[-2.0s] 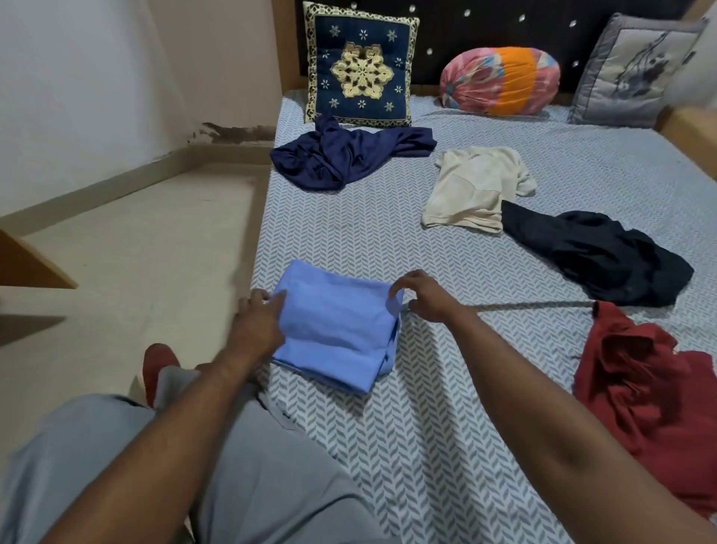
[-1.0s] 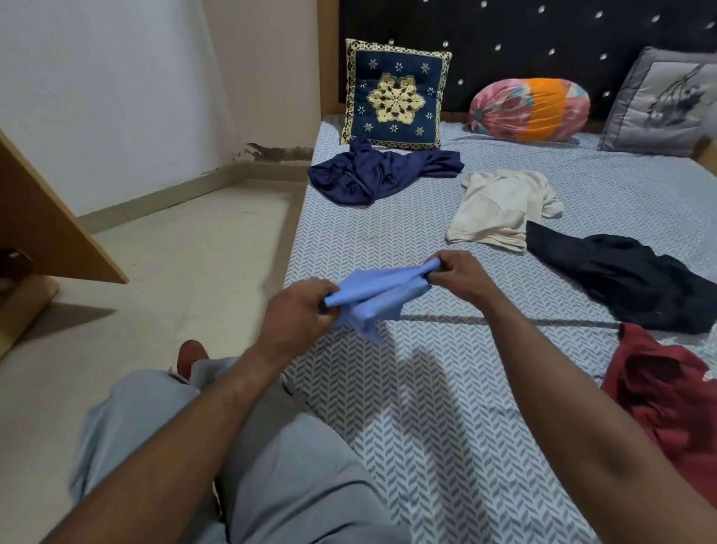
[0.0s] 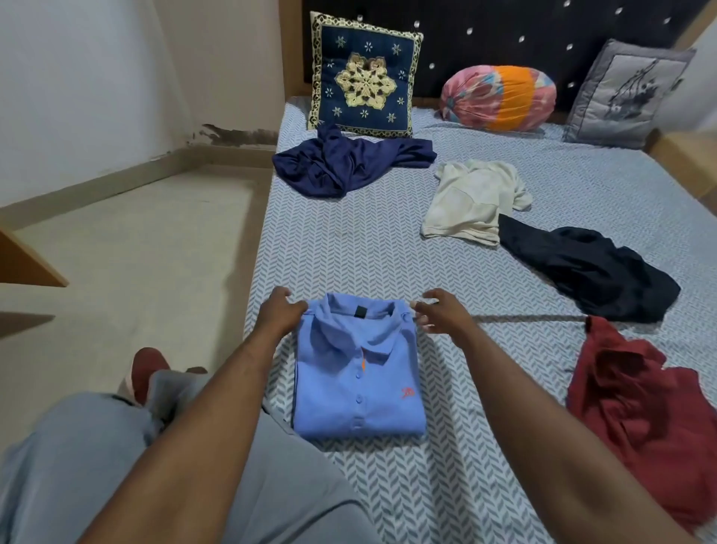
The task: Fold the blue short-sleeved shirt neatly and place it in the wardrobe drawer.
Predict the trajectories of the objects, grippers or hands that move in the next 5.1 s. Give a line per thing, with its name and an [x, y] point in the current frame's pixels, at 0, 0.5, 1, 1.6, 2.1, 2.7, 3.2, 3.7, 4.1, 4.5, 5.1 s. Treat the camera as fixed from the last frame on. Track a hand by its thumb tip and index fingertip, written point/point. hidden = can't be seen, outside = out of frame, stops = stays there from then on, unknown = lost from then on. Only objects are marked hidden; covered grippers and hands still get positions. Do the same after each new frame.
left hand: [304, 306]/[293, 299] [319, 429]/[296, 419] [307, 318]/[298, 330] [318, 327]/[297, 342] [314, 420]/[293, 418] [351, 386]/[340, 371] [311, 341]/[314, 333] [324, 306]/[315, 299] [318, 299]/[313, 296] [313, 291]/[309, 291] [317, 330]/[293, 342]
right hand: [416, 306]/[422, 304] [406, 408]/[424, 409] [405, 317]/[405, 320] [399, 331]/[419, 344] [405, 424]/[412, 411] [394, 383]/[400, 369] [347, 338]/[355, 317] [350, 347]/[340, 346] [377, 311]/[393, 303] [394, 301]/[396, 298] [375, 311]/[404, 308]

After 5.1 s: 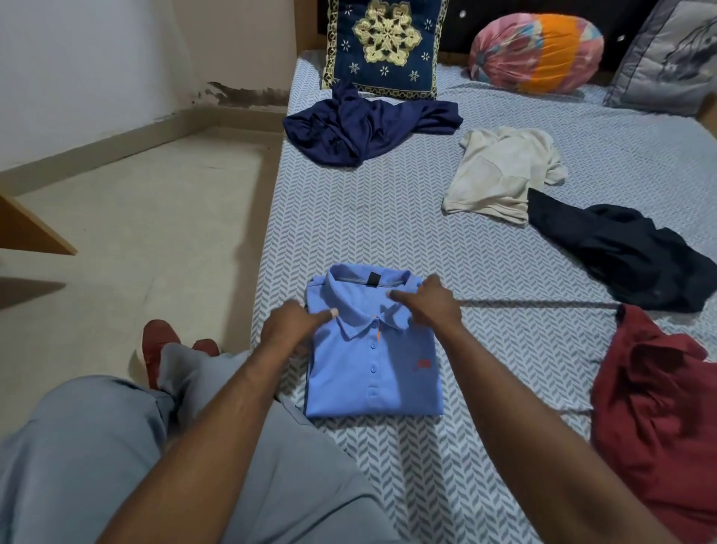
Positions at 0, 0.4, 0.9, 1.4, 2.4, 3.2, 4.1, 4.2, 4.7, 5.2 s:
light blue polo shirt: [373, 344] [373, 347] [373, 348] [372, 340] [375, 345] [373, 346] [362, 343] [348, 329] [139, 202] outside
left hand: [331, 312]/[304, 324] [322, 336]/[302, 343] [305, 302]/[305, 309] [321, 277]/[314, 275] [334, 399]/[313, 391] [329, 328]/[326, 291] [324, 340]/[318, 274] [316, 326]/[312, 261] [148, 225]/[138, 139] outside
right hand: [392, 294]/[423, 291] [417, 303]/[437, 313] [423, 295]/[425, 292] [425, 287]/[428, 288] [418, 400]/[430, 404] [411, 322]/[410, 300] [406, 333]/[413, 285] [394, 322]/[405, 275] [230, 217]/[254, 160] outside

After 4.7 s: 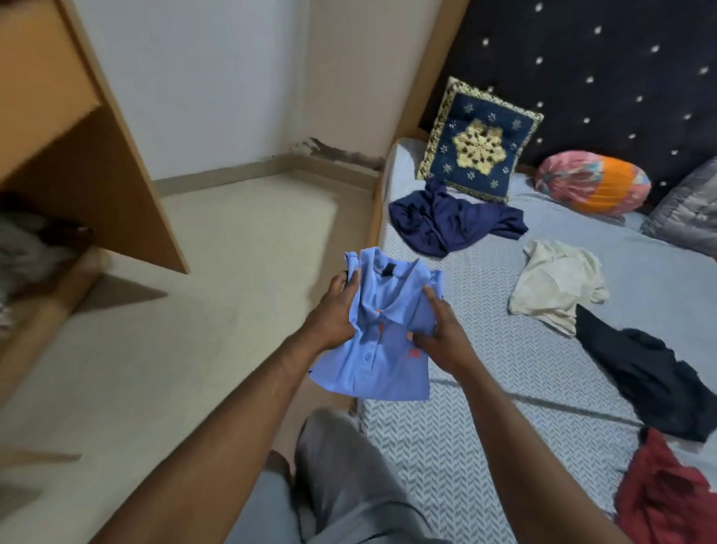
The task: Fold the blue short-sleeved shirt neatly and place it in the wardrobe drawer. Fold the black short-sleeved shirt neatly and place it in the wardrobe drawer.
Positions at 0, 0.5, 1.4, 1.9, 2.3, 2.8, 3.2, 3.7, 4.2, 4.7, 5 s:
light blue polo shirt: [379, 328] [232, 156] outside outside outside outside outside outside hidden hidden hidden
left hand: [352, 325]/[357, 265] [182, 200]/[160, 84] outside outside outside outside outside [127, 220]/[140, 218] [321, 382]/[321, 373] [393, 402]/[390, 388] [483, 461]/[477, 431]
right hand: [412, 333]/[425, 290] [302, 191]/[305, 121] outside outside outside outside outside [153, 174]/[157, 178] [342, 360]/[338, 356] [421, 402]/[420, 398] [508, 452]/[509, 447]

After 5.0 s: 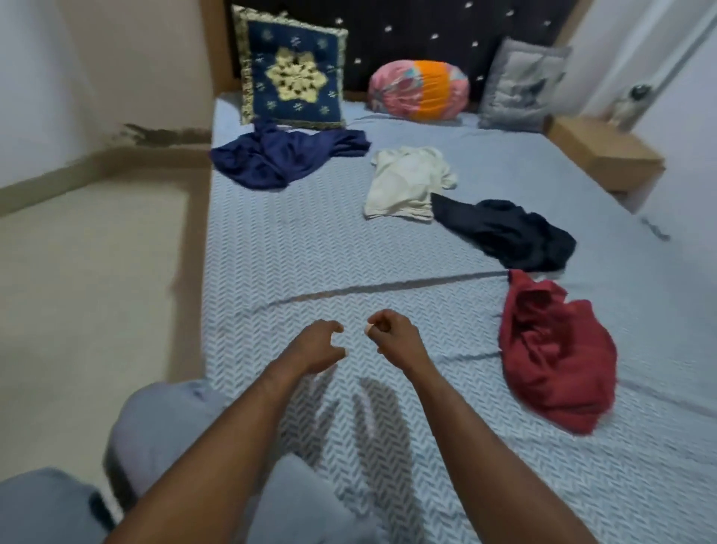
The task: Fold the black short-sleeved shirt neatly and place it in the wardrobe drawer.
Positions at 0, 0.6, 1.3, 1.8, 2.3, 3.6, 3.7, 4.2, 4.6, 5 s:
black short-sleeved shirt: [510, 232] [510, 232] [510, 237] [469, 254] [396, 302] [373, 271] [381, 303] [378, 303] [377, 304] [404, 305]
left hand: [347, 350]/[340, 327] [393, 327]/[390, 269] [410, 270]/[375, 264] [383, 321]/[380, 277] [368, 326]/[365, 317] [310, 249]/[295, 229] [319, 295]/[298, 264] [329, 339]/[330, 325] [321, 329]/[324, 312] [332, 352]/[337, 325]
right hand: [366, 329]/[368, 325] [457, 299]/[470, 281] [497, 267]/[503, 266] [430, 293]/[424, 297] [366, 352]/[370, 354] [482, 246]/[478, 246] [473, 292]/[485, 304] [364, 303]/[380, 265] [402, 294]/[399, 290] [537, 311]/[540, 305]

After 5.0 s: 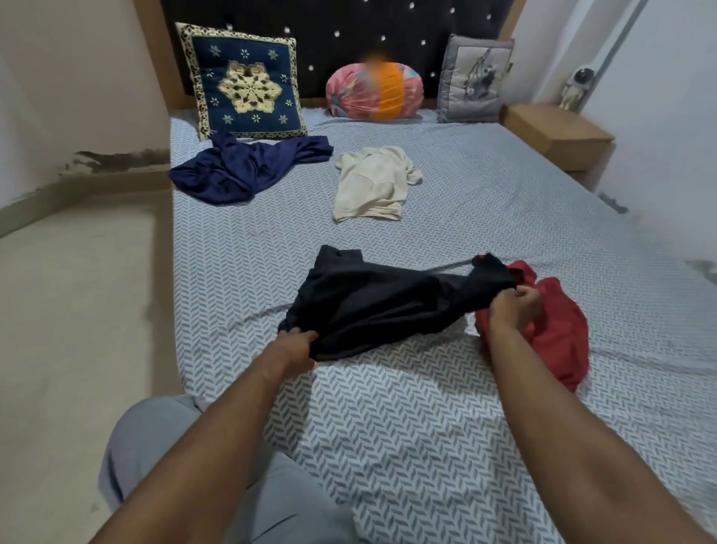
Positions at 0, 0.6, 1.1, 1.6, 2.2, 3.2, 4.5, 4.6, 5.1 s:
black short-sleeved shirt: [381, 303] [379, 309] [360, 300] [356, 305] [339, 235] [343, 302] [340, 313] [341, 312] [336, 308]
left hand: [312, 359]/[314, 331] [299, 335]/[298, 308] [309, 299]/[297, 261] [259, 272]/[272, 273] [263, 252]/[264, 236] [296, 339]/[275, 335] [257, 352]/[243, 347] [261, 349]/[248, 352] [207, 332]/[209, 322]
right hand: [505, 293]/[508, 287] [410, 314]/[409, 297] [364, 236]/[371, 244] [385, 266]/[388, 265] [424, 226]/[419, 216] [335, 372]/[324, 357] [443, 362]/[434, 353] [441, 364]/[431, 356] [425, 361]/[420, 344]

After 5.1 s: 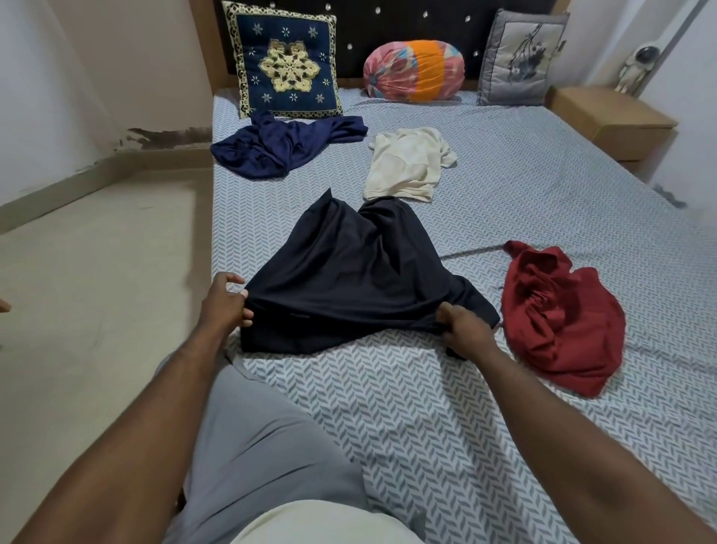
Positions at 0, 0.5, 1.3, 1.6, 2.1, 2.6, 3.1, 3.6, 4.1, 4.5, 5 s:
black short-sleeved shirt: [361, 280] [356, 277] [362, 292] [362, 282] [393, 57] [369, 160] [394, 265] [398, 303] [389, 295] [379, 282] [357, 283]
left hand: [240, 294]/[242, 285] [237, 289]/[249, 289] [260, 350]/[264, 342] [265, 335]/[261, 350] outside [242, 187]/[247, 184] [289, 336]/[289, 323] [298, 386]/[286, 390] [312, 303]/[315, 295] [333, 274]/[323, 275] [305, 281]/[303, 279]
right hand: [446, 339]/[442, 323] [424, 331]/[420, 321] [445, 363]/[449, 360] [436, 322]/[446, 326] outside [463, 173]/[468, 182] [467, 306]/[508, 287] [472, 325]/[494, 317] [373, 244]/[381, 226] [355, 215]/[362, 221] [282, 189]/[275, 181]

